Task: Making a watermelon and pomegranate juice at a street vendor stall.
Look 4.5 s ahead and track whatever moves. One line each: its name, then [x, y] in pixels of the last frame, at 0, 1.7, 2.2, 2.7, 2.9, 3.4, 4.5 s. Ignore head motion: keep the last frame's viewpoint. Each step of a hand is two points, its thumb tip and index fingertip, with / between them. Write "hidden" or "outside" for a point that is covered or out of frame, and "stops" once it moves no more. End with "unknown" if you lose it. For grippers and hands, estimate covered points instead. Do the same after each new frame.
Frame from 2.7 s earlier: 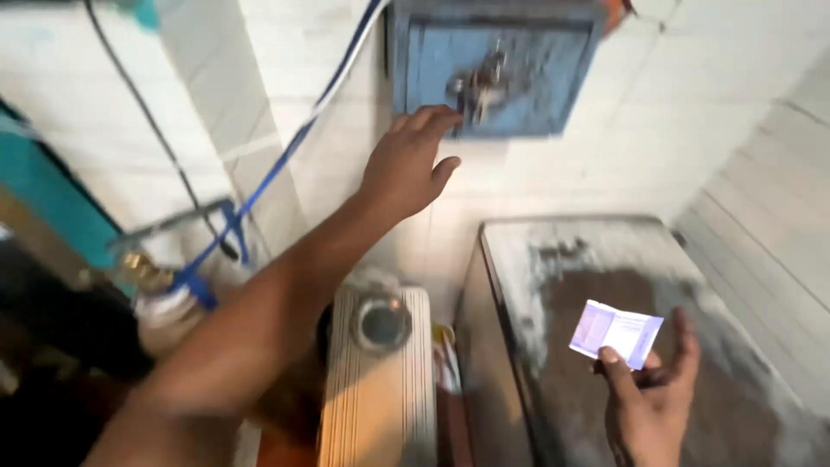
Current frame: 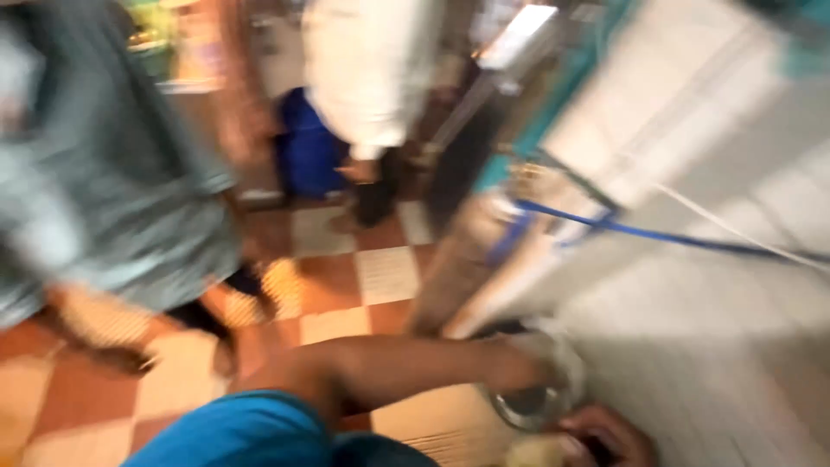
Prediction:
checked cloth rag: hidden [87, 91] [87, 91] [87, 91] [81, 96] outside [27, 45]
right hand: [576, 453]/[563, 437] outside outside outside outside outside [134, 9]/[153, 29]

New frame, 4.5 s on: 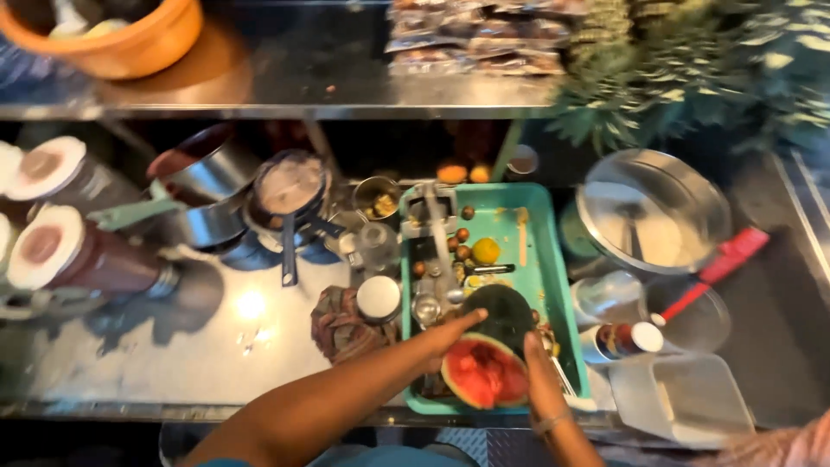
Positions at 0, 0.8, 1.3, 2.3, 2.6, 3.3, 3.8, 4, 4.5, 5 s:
large cut watermelon: [490, 348] [234, 385] [243, 347] [274, 332] [266, 346] [273, 338] [251, 339] [251, 338] [261, 333] [286, 327]
green-handled knife: [560, 372] [560, 372] [560, 372] [521, 391] [529, 385] [406, 417] [272, 335] stops
left hand: [481, 313]/[480, 325] [197, 388]/[213, 390] [236, 382]/[258, 314] [250, 347]/[236, 289] [247, 362]/[225, 297] [220, 352]/[232, 291] [218, 374]/[216, 299] [216, 378]/[214, 306] [218, 362]/[216, 303] [245, 336]/[235, 301]
right hand: [533, 338]/[528, 329] [269, 345]/[266, 344] [348, 401]/[347, 388] [550, 419]/[549, 391] [564, 416]/[558, 394] [381, 432]/[385, 423] [244, 377]/[257, 358] [239, 366]/[254, 348] [241, 363]/[256, 357] [253, 355]/[268, 350]

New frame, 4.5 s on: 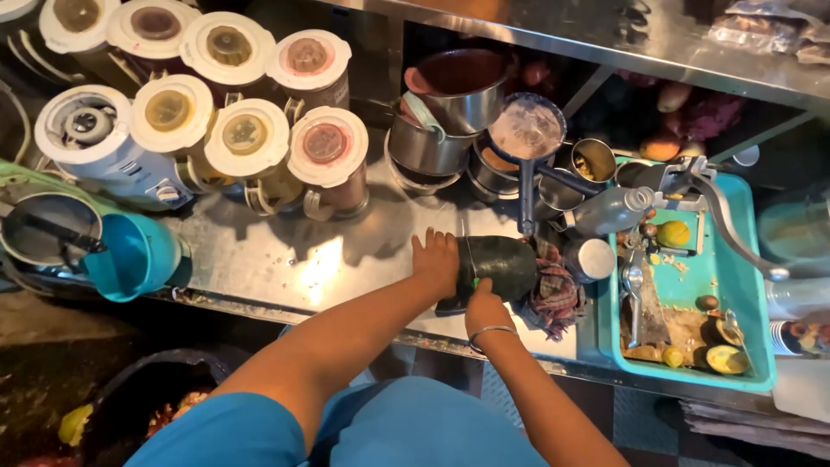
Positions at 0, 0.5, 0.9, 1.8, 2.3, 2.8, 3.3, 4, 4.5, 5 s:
large cut watermelon: [493, 271] [493, 269] [494, 266] [487, 259] [480, 244] [489, 253] [480, 245] [483, 257] stops
green-handled knife: [473, 272] [473, 269] [474, 267] [469, 298] [456, 288] [465, 311] [450, 286] [462, 286] [462, 312] [500, 342]
watermelon slice: hidden hidden hidden hidden hidden hidden hidden [441, 257] [416, 259] [412, 274]
left hand: [447, 292]/[446, 234] [448, 271]/[447, 235] [448, 287]/[444, 229] [449, 282]/[442, 228] [450, 255]/[443, 216] [487, 262]/[464, 216] [471, 246]/[457, 201] [432, 241]/[456, 216] [410, 249]/[399, 232] [392, 297]/[395, 261]
right hand: [476, 296]/[485, 293] [480, 291]/[485, 288] [475, 295]/[480, 293] [471, 328]/[476, 319] [456, 308]/[463, 298] [460, 358]/[468, 337] [448, 310]/[450, 303] [447, 316]/[446, 310] [453, 346]/[453, 339] [501, 371]/[503, 358]

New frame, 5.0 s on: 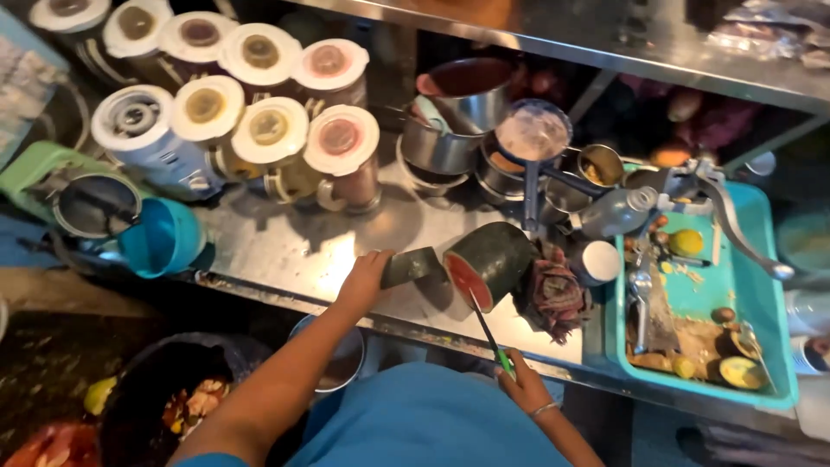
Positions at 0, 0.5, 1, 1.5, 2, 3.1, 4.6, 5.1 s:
green-handled knife: [490, 336] [579, 262] [421, 277] [417, 275] [418, 317] [431, 282] hidden hidden
watermelon slice: [409, 267] [411, 280] [410, 278] [403, 272] [401, 276] [367, 288] [394, 278] [394, 278]
watermelon slice: hidden hidden hidden hidden [427, 275] [421, 298] hidden hidden
left hand: [389, 288]/[393, 254] [402, 300]/[390, 267] [408, 298]/[388, 270] [396, 286]/[379, 260] [398, 288]/[387, 265] [350, 300]/[360, 269] [365, 309]/[354, 264] [196, 143]/[203, 140]
right hand: [494, 371]/[498, 358] [498, 274]/[501, 265] [431, 310]/[440, 281] [435, 307]/[441, 290] [420, 342]/[425, 339] [428, 324]/[439, 295] unknown

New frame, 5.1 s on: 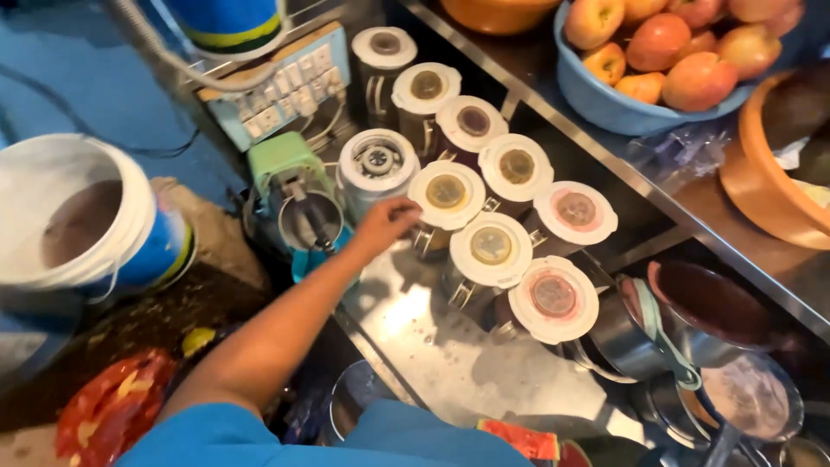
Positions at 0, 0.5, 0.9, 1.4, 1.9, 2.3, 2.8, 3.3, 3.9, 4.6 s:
green-handled knife: hidden [553, 397] [555, 340] [563, 426] [560, 422] [562, 417] [565, 413] [542, 429] [507, 248] [557, 445]
blender jar with pale yellow lid centre: [488, 259] [488, 259] [470, 281] [567, 296] stops
blender jar with red lid centre: [550, 304] [550, 304] [551, 313] [548, 392] [541, 387] [540, 383] [541, 379] [523, 394] [506, 233] [521, 205]
blender jar with pink lid centre: [572, 218] [572, 218] [572, 218] [572, 218] [571, 219] [593, 221] [593, 231] stops
brown-stained blender jar: [512, 182] [512, 182] [512, 182] [512, 182] [512, 182] [512, 182] [508, 185] [492, 277] [369, 392] [503, 417]
white blender lid with brown centre: [516, 166] [516, 166] [516, 166] [516, 166] [516, 166] [516, 166] [516, 162] [494, 260] [372, 379] [519, 405]
left hand: [421, 224]/[426, 221] [449, 318]/[430, 309] [445, 318]/[443, 321] [488, 292]/[491, 296] [531, 267]/[529, 243] [528, 257]/[540, 249] [497, 231]/[486, 228] [461, 300]/[451, 293] [336, 408]/[341, 389] [460, 437]/[456, 422]

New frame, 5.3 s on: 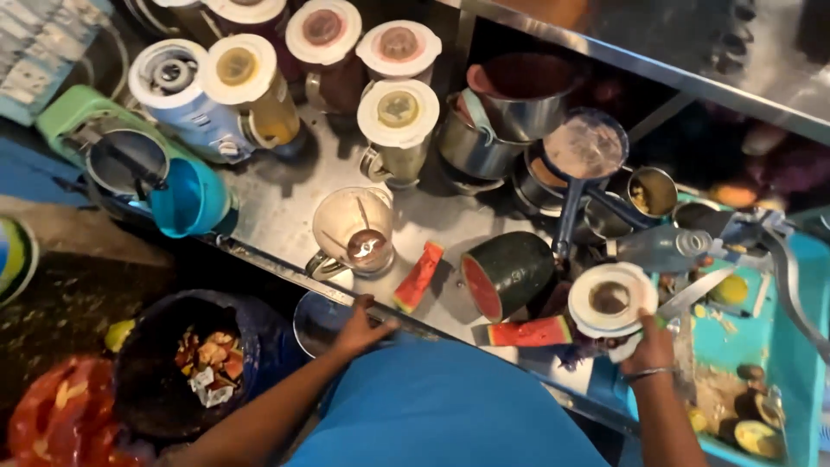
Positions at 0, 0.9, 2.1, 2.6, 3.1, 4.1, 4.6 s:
green-handled knife: [687, 298] [438, 292] [428, 268] [415, 218] [392, 210] [364, 242] [382, 258]
watermelon slice: [418, 276] [422, 274] [375, 323] [345, 245] [345, 209] [349, 218] [304, 200]
white blender lid with brown centre: [611, 300] [578, 279] stops
left hand: [388, 316]/[372, 295] [409, 302]/[392, 277] [367, 345]/[360, 312] [305, 279]/[315, 240] [284, 214]/[317, 195] [281, 210]/[352, 180] [231, 208]/[289, 172]
right hand: [649, 310]/[627, 294] [448, 309]/[451, 305] [439, 301]/[441, 269] [428, 267]/[412, 267] [406, 248]/[403, 247] [367, 247]/[372, 264] [400, 293]/[400, 304]

